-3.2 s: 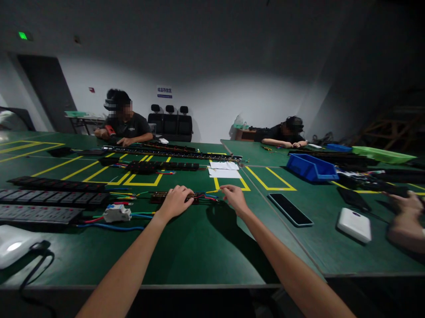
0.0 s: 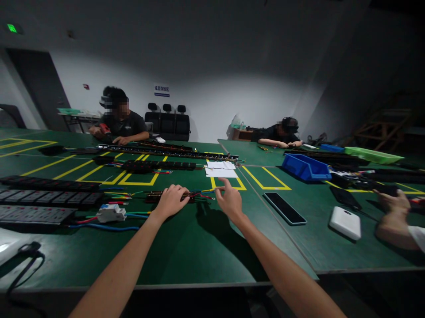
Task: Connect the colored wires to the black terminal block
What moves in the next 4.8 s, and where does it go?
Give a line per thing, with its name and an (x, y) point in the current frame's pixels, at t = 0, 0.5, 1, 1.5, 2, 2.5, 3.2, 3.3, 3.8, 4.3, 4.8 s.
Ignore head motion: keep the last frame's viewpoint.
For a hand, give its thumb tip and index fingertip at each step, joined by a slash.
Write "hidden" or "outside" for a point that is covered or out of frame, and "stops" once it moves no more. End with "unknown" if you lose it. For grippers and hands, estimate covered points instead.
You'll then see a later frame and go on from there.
right hand: (218, 189)/(218, 179) (217, 190)/(218, 179) (219, 192)/(220, 183) (214, 191)/(212, 182) (213, 192)/(210, 183) (216, 194)/(214, 185) (218, 194)/(215, 195) (218, 197)/(215, 201) (220, 194)/(216, 193) (219, 195)/(217, 188) (214, 195)/(215, 192)

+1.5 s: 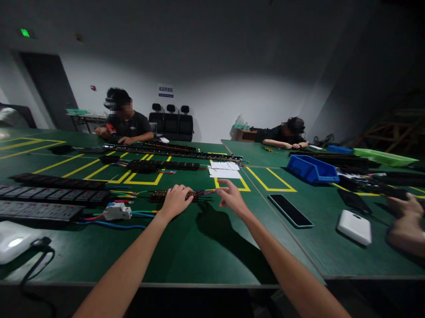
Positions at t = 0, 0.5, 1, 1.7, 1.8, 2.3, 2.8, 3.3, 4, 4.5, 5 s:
right hand: (218, 192)/(216, 183) (217, 192)/(214, 183) (220, 194)/(218, 186) (222, 195)/(219, 195) (222, 197)/(219, 201) (224, 195)/(220, 193) (223, 195)/(221, 189) (218, 195)/(219, 192) (223, 190)/(221, 191) (220, 188)/(215, 189) (220, 194)/(218, 195)

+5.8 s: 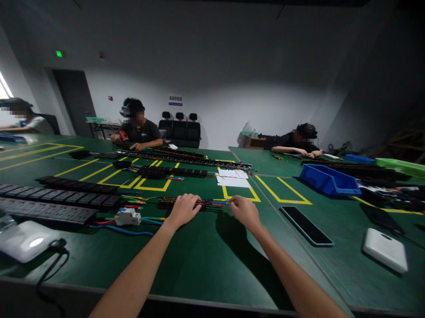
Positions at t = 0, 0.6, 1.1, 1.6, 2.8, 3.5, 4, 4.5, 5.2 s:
right hand: (233, 204)/(229, 204) (230, 200)/(224, 197) (231, 205)/(227, 208) (233, 207)/(227, 207) (231, 204)/(226, 193) (234, 203)/(229, 205) (233, 206)/(227, 209) (231, 205)/(228, 198) (225, 210)/(225, 198)

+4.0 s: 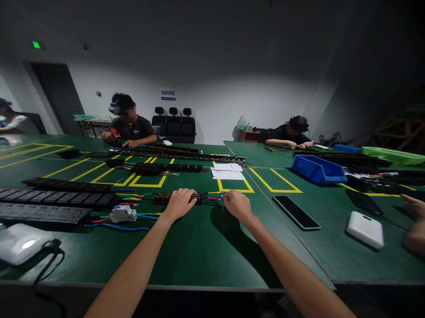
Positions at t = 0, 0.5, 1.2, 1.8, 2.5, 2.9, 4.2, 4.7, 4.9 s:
right hand: (228, 198)/(223, 201) (226, 197)/(223, 190) (220, 202)/(220, 191) (229, 195)/(226, 194) (229, 196)/(224, 195) (227, 198)/(222, 200) (225, 195)/(227, 200) (226, 191)/(226, 197) (228, 190)/(228, 197)

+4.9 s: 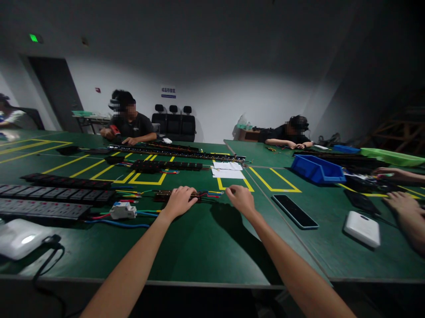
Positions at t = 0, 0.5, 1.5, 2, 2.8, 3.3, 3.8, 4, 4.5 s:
right hand: (227, 189)/(228, 195) (228, 190)/(229, 198) (225, 192)/(221, 194) (222, 194)/(223, 194) (224, 191)/(224, 191) (224, 190)/(224, 190) (222, 195)/(221, 192) (224, 194)/(222, 194) (230, 189)/(228, 190)

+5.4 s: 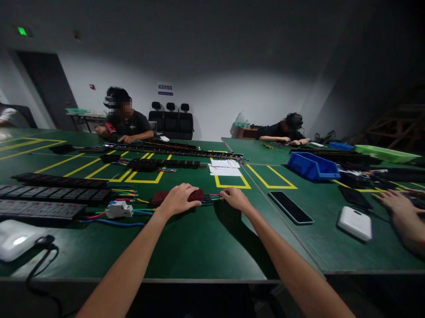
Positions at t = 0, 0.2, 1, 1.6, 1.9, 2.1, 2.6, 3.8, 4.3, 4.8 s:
bunch of colored wires: (212, 198) (213, 200) (212, 198) (212, 193) stops
left hand: (202, 203)/(200, 190) (202, 204)/(200, 191) (202, 203)/(199, 190) (201, 198)/(197, 186) (200, 198)/(197, 186) (201, 199)/(197, 186) (201, 197)/(198, 185) (200, 194)/(196, 183) (201, 195)/(197, 184) (202, 197)/(198, 186)
right hand: (222, 193)/(222, 198) (221, 194)/(223, 199) (218, 193)/(223, 200) (222, 187)/(226, 195) (220, 190)/(226, 197) (220, 189)/(225, 195) (221, 186)/(224, 191) (223, 182)/(225, 191) (221, 184)/(225, 192) (219, 186)/(226, 192)

